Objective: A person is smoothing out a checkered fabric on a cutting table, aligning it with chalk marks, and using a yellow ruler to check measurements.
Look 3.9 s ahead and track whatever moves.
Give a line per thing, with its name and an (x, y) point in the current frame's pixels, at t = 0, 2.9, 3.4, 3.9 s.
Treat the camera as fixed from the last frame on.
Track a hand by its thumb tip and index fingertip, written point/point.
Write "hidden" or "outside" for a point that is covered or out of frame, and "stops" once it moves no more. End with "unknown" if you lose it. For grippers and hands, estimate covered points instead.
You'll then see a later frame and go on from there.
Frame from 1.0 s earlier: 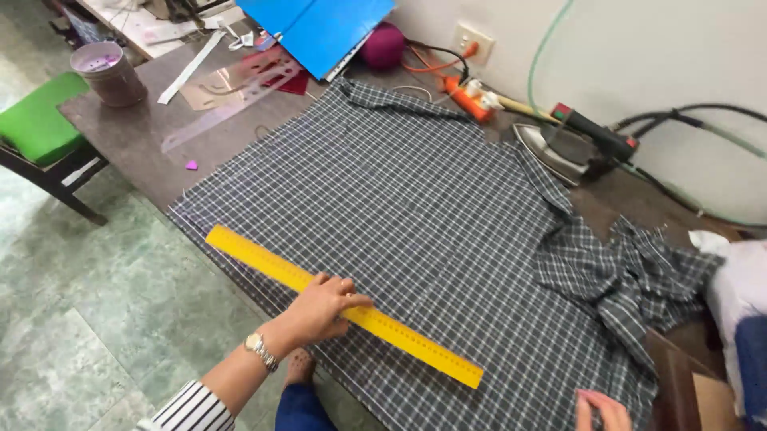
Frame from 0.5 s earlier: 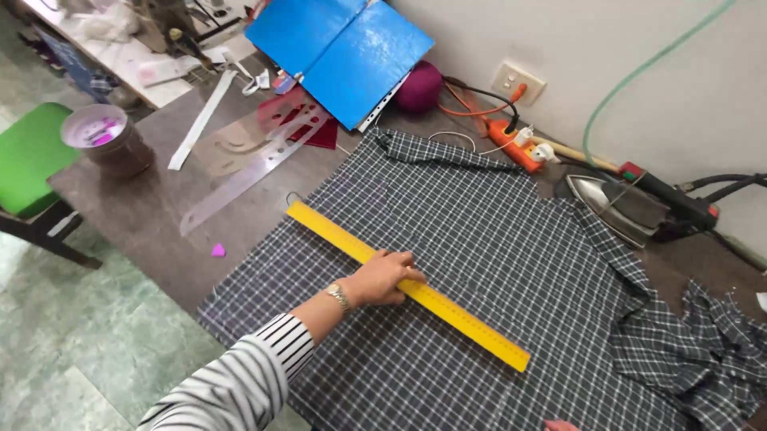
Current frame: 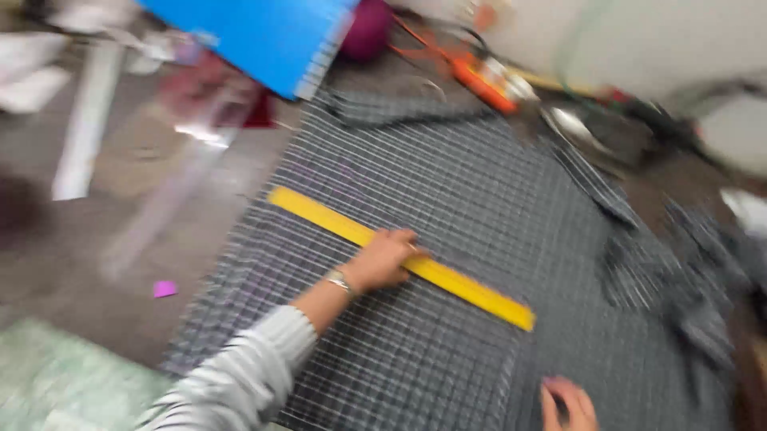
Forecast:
yellow ruler: (401, 257) (326, 366) (215, 406) (120, 317)
left hand: (406, 275)/(427, 254) (324, 390)/(327, 349) (233, 398)/(218, 366) (139, 319)/(125, 285)
right hand: (545, 390)/(543, 384) outside outside unknown

